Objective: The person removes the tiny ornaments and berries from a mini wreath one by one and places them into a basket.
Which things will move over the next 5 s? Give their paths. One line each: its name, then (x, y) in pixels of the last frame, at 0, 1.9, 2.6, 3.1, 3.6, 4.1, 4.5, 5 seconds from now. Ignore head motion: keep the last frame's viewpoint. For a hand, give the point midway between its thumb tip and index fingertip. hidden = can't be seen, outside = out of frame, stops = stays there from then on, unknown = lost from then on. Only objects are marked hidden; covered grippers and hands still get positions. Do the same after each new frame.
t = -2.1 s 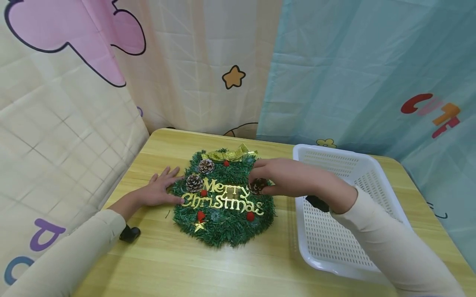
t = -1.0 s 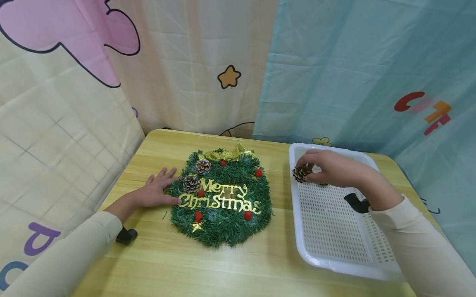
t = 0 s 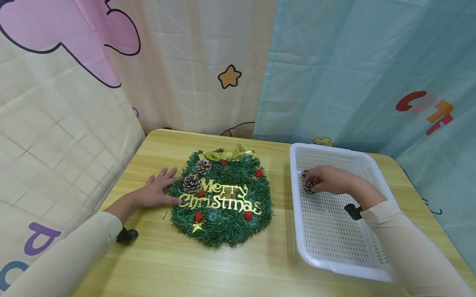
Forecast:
right hand: (308, 187) (309, 183) (299, 177) (292, 175) (284, 171) (276, 168) (267, 166) (255, 166)

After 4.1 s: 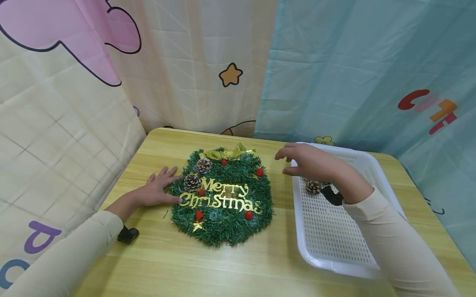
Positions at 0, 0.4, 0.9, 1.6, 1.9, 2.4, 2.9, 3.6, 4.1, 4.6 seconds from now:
right hand: (277, 167) (268, 166) (256, 165) (231, 177) (223, 183) (204, 183) (195, 176) (184, 181) stops

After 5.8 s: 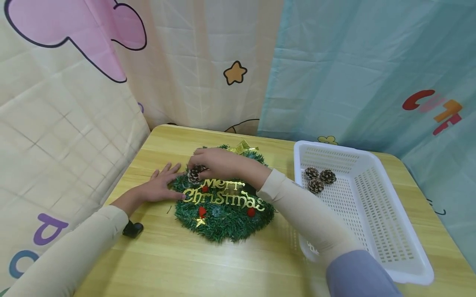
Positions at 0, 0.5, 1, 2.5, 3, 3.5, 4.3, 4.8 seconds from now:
white-tipped brown pine cone: (196, 175) (201, 178) (213, 175) (273, 170) (294, 174) (313, 176) (331, 180) (336, 185)
right hand: (191, 176) (196, 181) (208, 177) (271, 171) (293, 175) (313, 176) (330, 180) (334, 185)

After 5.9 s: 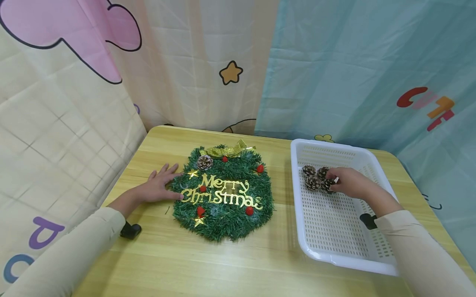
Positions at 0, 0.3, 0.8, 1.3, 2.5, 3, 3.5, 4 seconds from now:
right hand: (327, 186) (327, 186) (326, 185) (327, 178) (300, 165) (279, 163) (258, 163) (240, 165)

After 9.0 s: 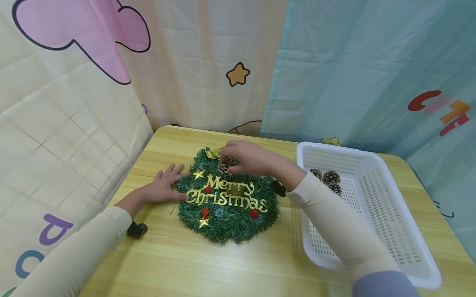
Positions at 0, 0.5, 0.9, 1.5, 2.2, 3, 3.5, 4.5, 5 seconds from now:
white-tipped brown pine cone: (227, 164) (236, 173) (254, 175) (283, 176) (319, 181) (328, 195) (329, 198) stops
right hand: (222, 168) (232, 177) (251, 180) (281, 180) (314, 184) (324, 198) stops

